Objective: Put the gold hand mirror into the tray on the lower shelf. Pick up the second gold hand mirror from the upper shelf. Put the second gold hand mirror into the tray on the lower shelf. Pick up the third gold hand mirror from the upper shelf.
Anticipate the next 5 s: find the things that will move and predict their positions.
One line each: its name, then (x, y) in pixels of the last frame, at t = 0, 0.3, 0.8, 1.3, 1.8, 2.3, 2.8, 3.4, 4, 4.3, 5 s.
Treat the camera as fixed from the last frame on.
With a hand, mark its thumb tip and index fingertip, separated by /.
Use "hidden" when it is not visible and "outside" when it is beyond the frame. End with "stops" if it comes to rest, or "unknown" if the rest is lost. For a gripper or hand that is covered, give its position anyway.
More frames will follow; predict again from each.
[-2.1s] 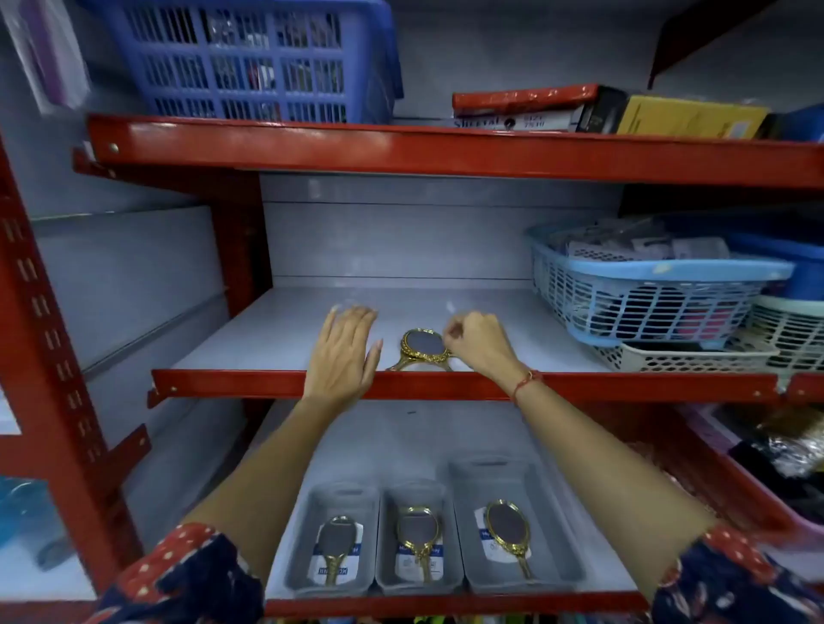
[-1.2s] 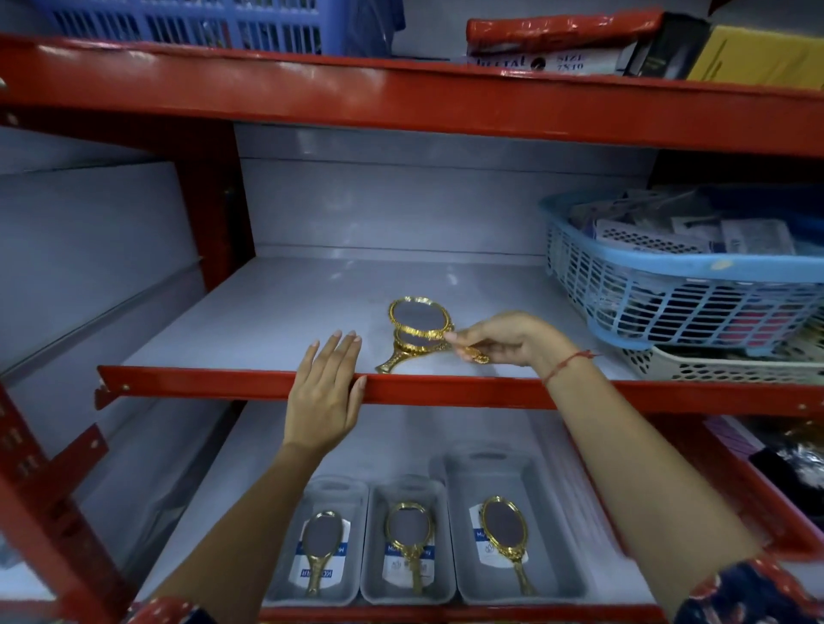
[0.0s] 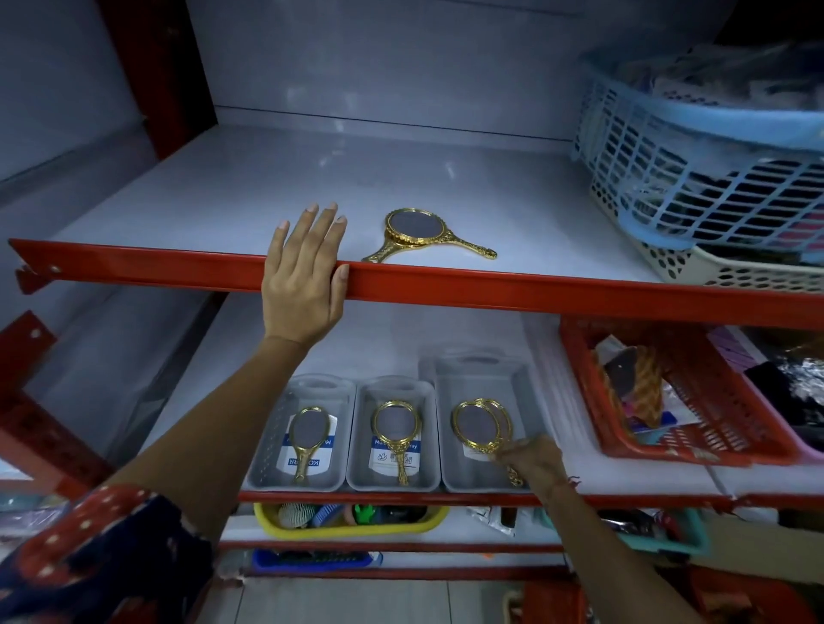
round gold hand mirror: (422, 228) (422, 228) (422, 228) (427, 220) (452, 315) (393, 414) (387, 426) (381, 431) stops
small gold hand mirror: (398, 243) (398, 243) (398, 243) (398, 243) (398, 243) (398, 243) (398, 243) (380, 229) (363, 230) (375, 221) (318, 375)
left hand: (340, 254)/(334, 211) (338, 253)/(333, 211) (337, 253)/(334, 217) (336, 252)/(333, 214) (333, 251)/(333, 217) (334, 251)/(333, 215) (331, 250)/(332, 216) (265, 241)/(259, 199) (267, 250)/(256, 207) (267, 248)/(256, 206) (268, 260)/(264, 217)
right hand: (491, 464)/(501, 464) (470, 421)/(474, 412) (455, 227)/(462, 222) (452, 247)/(453, 244) (500, 373)/(482, 355) (393, 444)/(401, 441) (406, 459)/(411, 449) (384, 252)/(376, 252) (389, 258)/(394, 250) (389, 254)/(391, 249) (325, 427)/(328, 413)

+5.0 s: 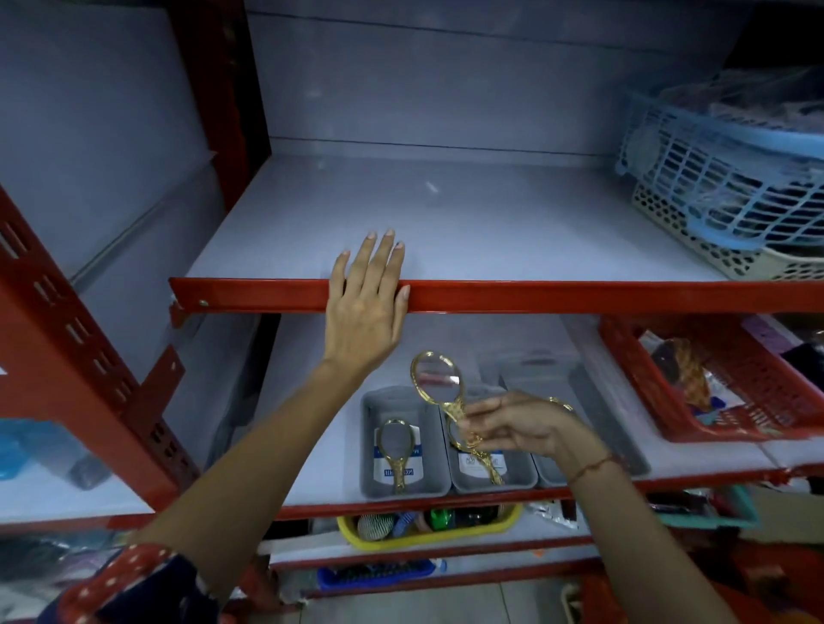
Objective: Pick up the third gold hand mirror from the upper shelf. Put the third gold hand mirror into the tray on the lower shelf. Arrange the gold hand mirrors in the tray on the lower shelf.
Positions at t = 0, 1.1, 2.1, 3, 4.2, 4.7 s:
round gold hand mirror: (476, 450) (476, 450) (476, 450) (473, 428) (477, 419) (475, 431)
small gold hand mirror: (440, 385) (397, 441) stops
left hand: (402, 282)/(392, 242) (374, 424)/(387, 437) (375, 420)/(384, 442) (471, 429)/(486, 452) (484, 400)/(493, 421) (551, 429)/(550, 439)
right hand: (463, 431)/(452, 419) (411, 458)/(410, 463) (411, 458)/(409, 470) (492, 445)/(489, 452) (517, 422)/(517, 425) (583, 443)/(596, 448)

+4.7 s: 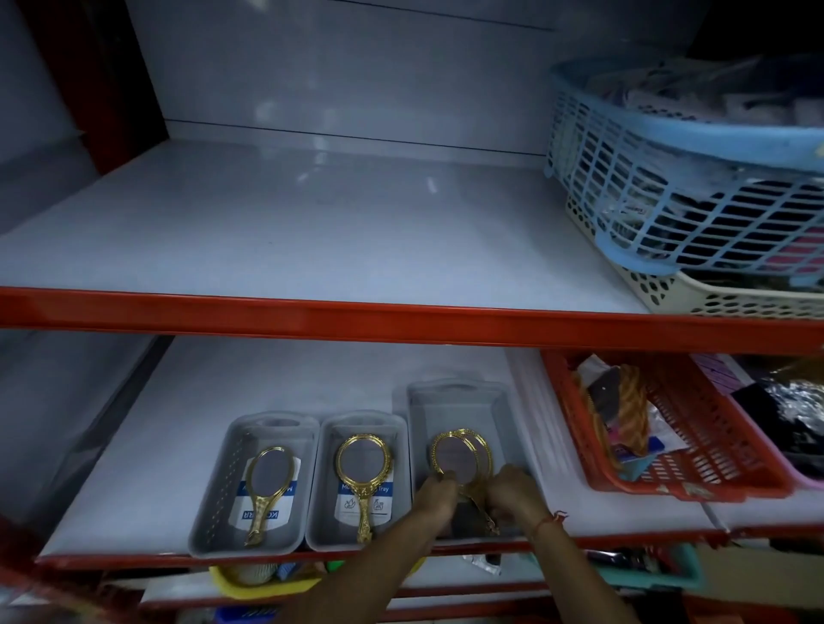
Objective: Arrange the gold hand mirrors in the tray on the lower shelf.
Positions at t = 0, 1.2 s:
left hand: (447, 471)/(452, 481) (453, 465)/(470, 482)

